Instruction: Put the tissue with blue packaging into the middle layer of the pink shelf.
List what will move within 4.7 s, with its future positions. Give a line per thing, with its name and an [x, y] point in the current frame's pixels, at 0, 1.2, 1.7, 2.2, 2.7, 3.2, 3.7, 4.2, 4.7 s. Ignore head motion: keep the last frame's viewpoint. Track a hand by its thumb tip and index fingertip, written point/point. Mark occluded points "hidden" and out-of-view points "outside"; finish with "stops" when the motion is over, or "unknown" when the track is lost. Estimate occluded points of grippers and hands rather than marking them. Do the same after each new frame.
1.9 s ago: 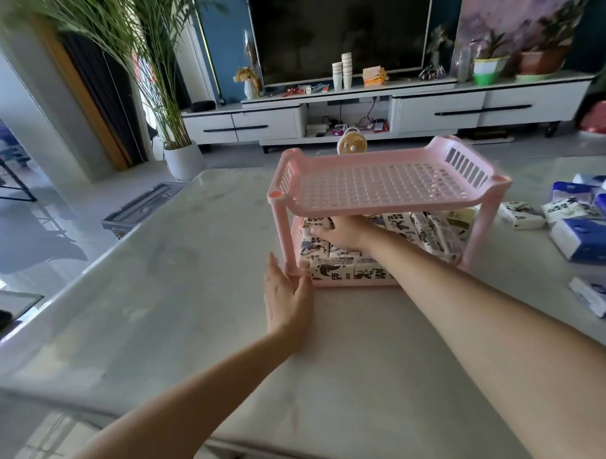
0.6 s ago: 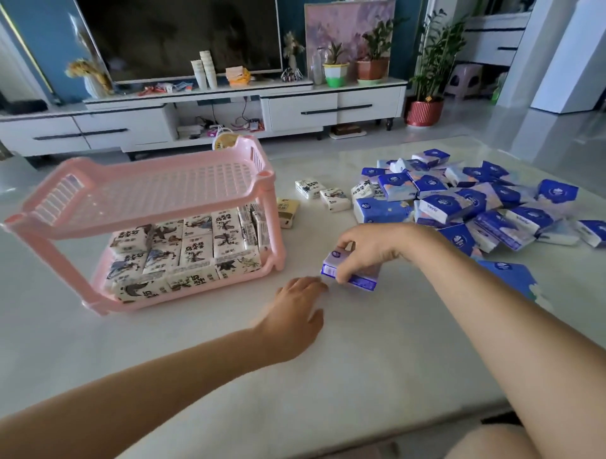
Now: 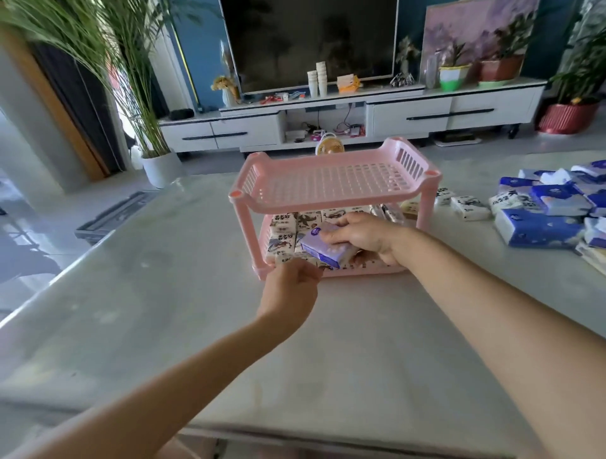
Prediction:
lavender and blue tissue pack: [328, 246] [320, 221] [301, 220] [310, 218] stops
left hand: [303, 280]/[324, 274] [230, 282]/[242, 264] [252, 222]/[263, 218] [273, 219]/[271, 217] [236, 223]/[248, 221] [402, 285]/[427, 282] outside outside/[595, 236] outside
right hand: [318, 238]/[321, 236] [328, 212]/[326, 215] [310, 203]/[312, 218] [311, 208]/[322, 211] [316, 202]/[323, 221] [461, 236]/[457, 245] outside outside outside

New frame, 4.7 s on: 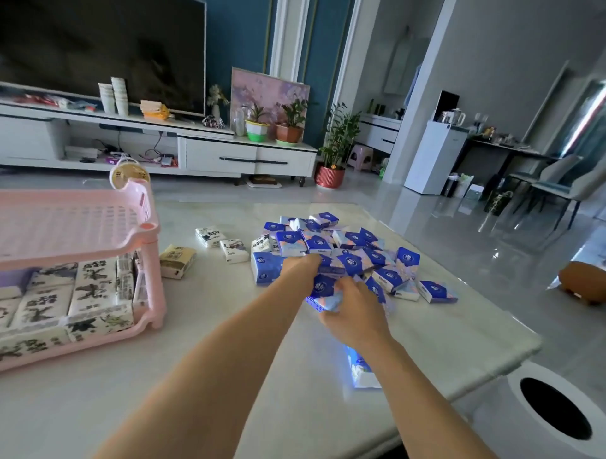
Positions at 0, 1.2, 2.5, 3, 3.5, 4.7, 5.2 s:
blue and pastel tissue pack: [325, 292] [12, 279] [39, 274] stops
blue and lilac tissue pack: [327, 266] outside outside [57, 317] [95, 269] stops
left hand: [321, 258]/[310, 262] outside outside outside outside/[0, 251] outside unknown
right hand: [328, 306]/[338, 285] [4, 283]/[44, 262] outside [57, 321]/[60, 315] [103, 256]/[102, 255] [103, 258]/[118, 271] [103, 254]/[100, 253]

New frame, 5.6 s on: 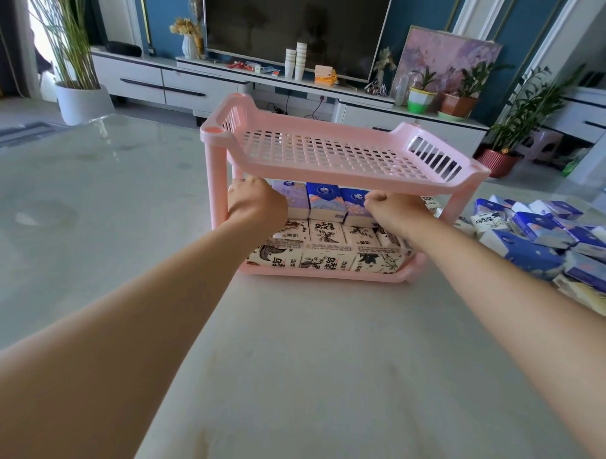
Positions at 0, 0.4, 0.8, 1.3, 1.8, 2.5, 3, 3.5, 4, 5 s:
blue tissue pack with barcode: hidden hidden hidden hidden hidden [572, 232] [604, 255] [308, 216] [259, 211] [258, 219]
blue and peach tissue pack: hidden hidden hidden hidden hidden [533, 222] [518, 312] [265, 301] [243, 289] [325, 231]
right hand: [376, 199]/[369, 216] [384, 200]/[365, 193] [376, 207]/[357, 202] [474, 253]/[463, 273] [573, 263]/[573, 238] [562, 228]/[579, 230] outside [334, 218]/[331, 217] [270, 220]/[268, 203] [345, 222]/[347, 219]

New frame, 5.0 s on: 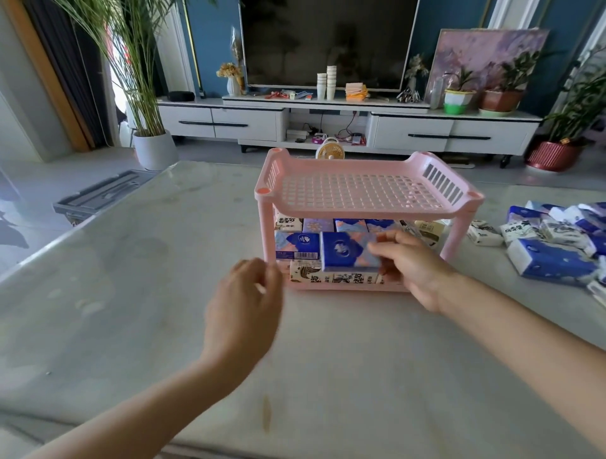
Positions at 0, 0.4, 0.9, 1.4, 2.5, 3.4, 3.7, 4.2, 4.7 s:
left hand: [274, 261]/[279, 275] [254, 231]/[264, 223] [296, 213]/[295, 218] [299, 224]/[298, 226] [268, 246]/[291, 227] [285, 230]/[296, 223] [282, 226]/[292, 223] unknown
right hand: [364, 245]/[365, 242] [371, 223]/[367, 233] [361, 215]/[363, 235] [314, 215]/[314, 230] [347, 243]/[343, 238] [353, 243]/[343, 239] [411, 248]/[390, 228] [405, 233]/[385, 221] [425, 253]/[401, 243]

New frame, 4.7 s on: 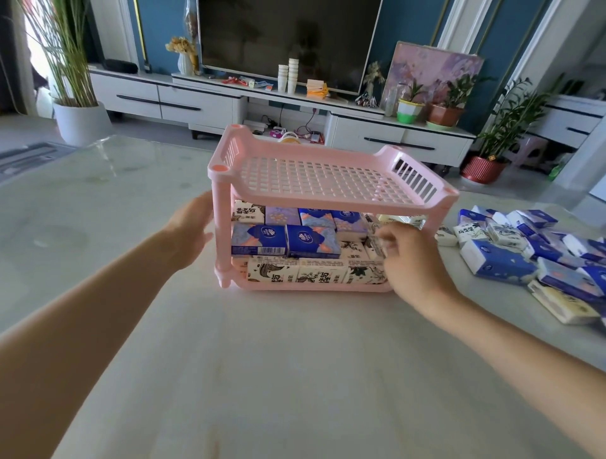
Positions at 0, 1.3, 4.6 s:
left hand: [210, 192]/[217, 186] [440, 347]/[440, 343] [269, 218]/[265, 211]
right hand: [395, 250]/[370, 239] [545, 283]/[547, 258] [312, 214]/[323, 219]

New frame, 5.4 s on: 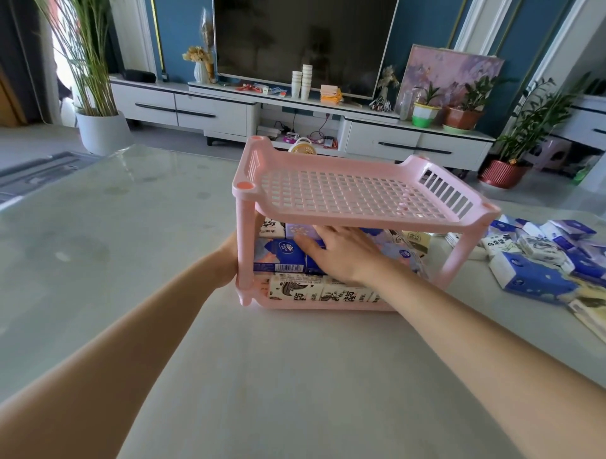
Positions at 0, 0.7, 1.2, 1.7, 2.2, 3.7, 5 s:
blue and purple tissue pack: hidden hidden outside outside outside [308, 240] [308, 231]
lilac tissue pack: hidden hidden hidden outside outside [178, 252] [272, 225]
left hand: [284, 239]/[286, 230] [195, 268]/[206, 277] [528, 367]/[552, 382] outside outside [170, 259]/[169, 255] [264, 235]/[270, 229]
right hand: [295, 234]/[308, 226] [347, 279]/[337, 255] outside outside outside [308, 240]/[317, 239] [312, 222]/[317, 227]

